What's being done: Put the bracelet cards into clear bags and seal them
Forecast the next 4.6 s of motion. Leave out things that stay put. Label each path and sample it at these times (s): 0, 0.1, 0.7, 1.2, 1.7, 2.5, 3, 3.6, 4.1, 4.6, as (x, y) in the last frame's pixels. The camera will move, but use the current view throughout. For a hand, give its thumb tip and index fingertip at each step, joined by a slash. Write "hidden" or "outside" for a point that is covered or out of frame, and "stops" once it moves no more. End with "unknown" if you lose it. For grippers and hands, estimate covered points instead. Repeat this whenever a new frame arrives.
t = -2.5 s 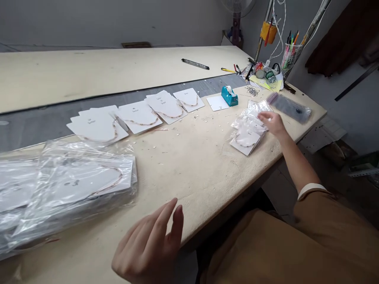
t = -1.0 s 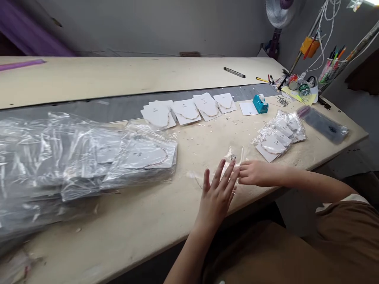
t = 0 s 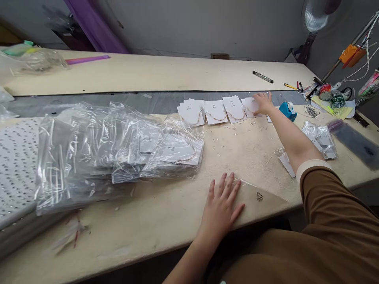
clear plastic bag with recycling mark: (256, 197) (255, 198) (252, 186) (248, 179) (229, 162) (233, 163) (233, 163) (233, 164) (226, 164) (225, 162)
white card with beaded bracelet: (251, 106) (254, 104) (284, 117) (270, 211) (275, 199) (266, 207) (258, 215) (253, 212) (247, 188) (239, 177)
left hand: (244, 203)/(241, 182) (244, 198)/(240, 178) (239, 175)/(234, 160) (238, 157)/(240, 157) (247, 196)/(251, 178) (242, 189)/(240, 191) (240, 190)/(239, 193) (238, 186)/(239, 188) (243, 199)/(247, 187) (232, 186)/(247, 175)
right hand: (253, 115)/(253, 97) (254, 114)/(254, 97) (288, 120)/(293, 116) (282, 215)/(279, 216) (283, 203)/(284, 203) (279, 209)/(269, 213) (270, 220)/(263, 225) (264, 216)/(256, 221) (252, 189)/(243, 191) (246, 176)/(240, 174)

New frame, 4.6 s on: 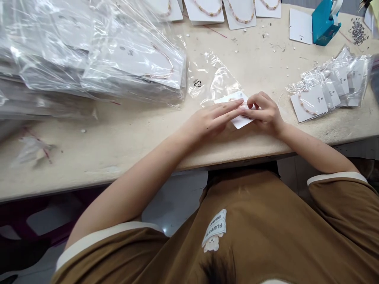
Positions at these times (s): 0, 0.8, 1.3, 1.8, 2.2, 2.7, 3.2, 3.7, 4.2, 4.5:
clear plastic bag with recycling mark: (217, 87) (254, 35) (247, 118) (241, 111) (241, 111) (240, 112) (242, 113) (244, 111) (245, 117) (246, 122)
white card with beaded bracelet: (236, 109) (249, 90) (242, 99) (239, 96) (239, 93) (239, 94) (240, 94) (242, 97) (242, 99) (243, 104)
left hand: (226, 121)/(247, 110) outside (250, 154)/(261, 138) (253, 143)/(266, 126) (252, 138)/(266, 122) (253, 139)/(266, 122) (253, 140)/(266, 124) (252, 161)/(254, 158) (244, 169)/(249, 171) (239, 177)/(245, 180)

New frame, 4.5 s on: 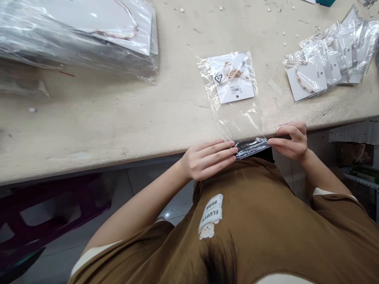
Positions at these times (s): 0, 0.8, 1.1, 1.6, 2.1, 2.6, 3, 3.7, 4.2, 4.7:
clear plastic bag with recycling mark: (236, 101) (235, 111) (229, 87) (232, 89) (230, 89) (230, 93) (229, 88) (238, 90) (292, 126) (333, 64)
white card with beaded bracelet: (232, 78) (229, 86) (227, 83) (232, 88) (231, 88) (231, 93) (229, 88) (238, 90) (291, 126) (333, 64)
left hand: (229, 161)/(236, 164) (224, 165)/(231, 166) (210, 82)/(210, 80) (209, 82)/(202, 59) (204, 81)/(201, 65) (238, 104)/(234, 69) (234, 107)/(213, 62) (233, 115)/(244, 116) (271, 122)/(288, 126) (251, 100)/(292, 74)
right hand: (269, 141)/(266, 143) (257, 120)/(256, 103) (266, 96)/(260, 90) (252, 70)/(259, 82) (248, 71)/(260, 81) (229, 101)/(226, 70) (232, 101)/(229, 71) unknown

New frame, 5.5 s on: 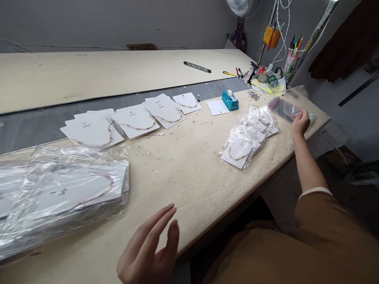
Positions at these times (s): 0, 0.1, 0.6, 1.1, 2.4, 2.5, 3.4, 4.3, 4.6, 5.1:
clear plastic bag with recycling mark: (293, 104) (269, 116) (191, 213) outside (172, 192) (170, 194) (169, 200) (158, 219) (160, 218) (169, 211)
white card with beaded bracelet: (165, 111) (165, 111) (165, 111) (167, 112) (232, 186) (233, 186) (218, 190) (214, 191) (216, 193) (228, 188)
left hand: (174, 215)/(178, 209) (189, 208)/(188, 200) (173, 216)/(172, 214) (123, 209)/(123, 204) (205, 198)/(206, 196) (202, 196)/(205, 195) (212, 207)/(200, 189) (199, 208)/(199, 193) (198, 212)/(199, 194) (199, 208)/(204, 186)
right hand: (300, 115)/(293, 109) (275, 118)/(267, 114) (193, 189)/(201, 193) (176, 122)/(160, 103) (247, 185)/(243, 193) (247, 185)/(244, 193) (232, 185)/(235, 192) (228, 185)/(232, 192) (232, 187)/(235, 194) (244, 191)/(247, 194)

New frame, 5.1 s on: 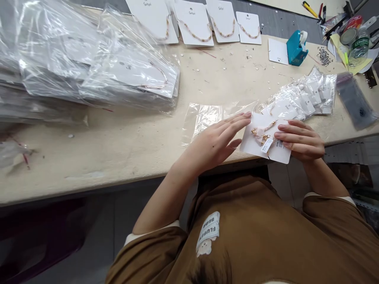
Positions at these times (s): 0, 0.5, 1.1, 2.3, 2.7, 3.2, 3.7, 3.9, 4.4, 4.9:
clear plastic bag with recycling mark: (216, 126) (220, 129) (225, 133) (232, 132) (243, 132) (249, 119) (246, 26) (245, 77) (228, 100) (226, 98)
white card with beaded bracelet: (266, 138) (272, 142) (274, 138) (248, 115) (249, 120) (255, 100) (230, 60) (245, 77) (218, 83) (217, 83)
left hand: (239, 139)/(254, 122) (242, 139)/(263, 120) (244, 144)/(266, 129) (240, 115)/(244, 110) (239, 119)/(244, 106) (244, 97)/(251, 93) outside (237, 103)/(250, 90) (227, 134)/(227, 136) (233, 131)/(243, 120)
right hand: (284, 147)/(282, 152) (291, 153)/(286, 158) (289, 146)/(288, 150) (255, 133)/(260, 117) (267, 111)/(269, 96) (291, 90)/(296, 91) outside (272, 95)/(278, 93) (251, 128)/(251, 128) (254, 128)/(254, 131)

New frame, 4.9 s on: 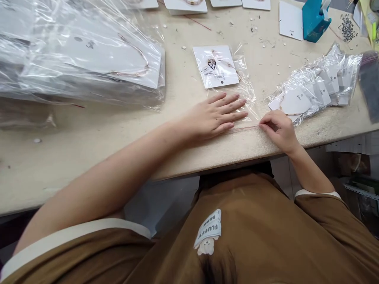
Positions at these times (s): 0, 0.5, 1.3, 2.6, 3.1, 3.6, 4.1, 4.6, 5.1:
clear plastic bag with recycling mark: (228, 87) (227, 90) (225, 89) (229, 96) (230, 109) (230, 111) (231, 125) (234, 131) (234, 135)
white card with beaded bracelet: (216, 66) (216, 66) (215, 67) (223, 73) (222, 88) (222, 90) (224, 101) (224, 108) (225, 109)
left hand: (236, 128)/(248, 115) (236, 134)/(247, 113) (236, 128)/(249, 117) (225, 143)/(227, 146) (232, 159)/(236, 161) (233, 161)/(236, 162) (229, 182)/(234, 177) (224, 180)/(228, 182) (223, 183)/(225, 182)
right hand: (261, 124)/(261, 128) (250, 136)/(248, 136) (240, 135)/(242, 140) (282, 162)/(281, 160) (290, 164)/(290, 161) unknown

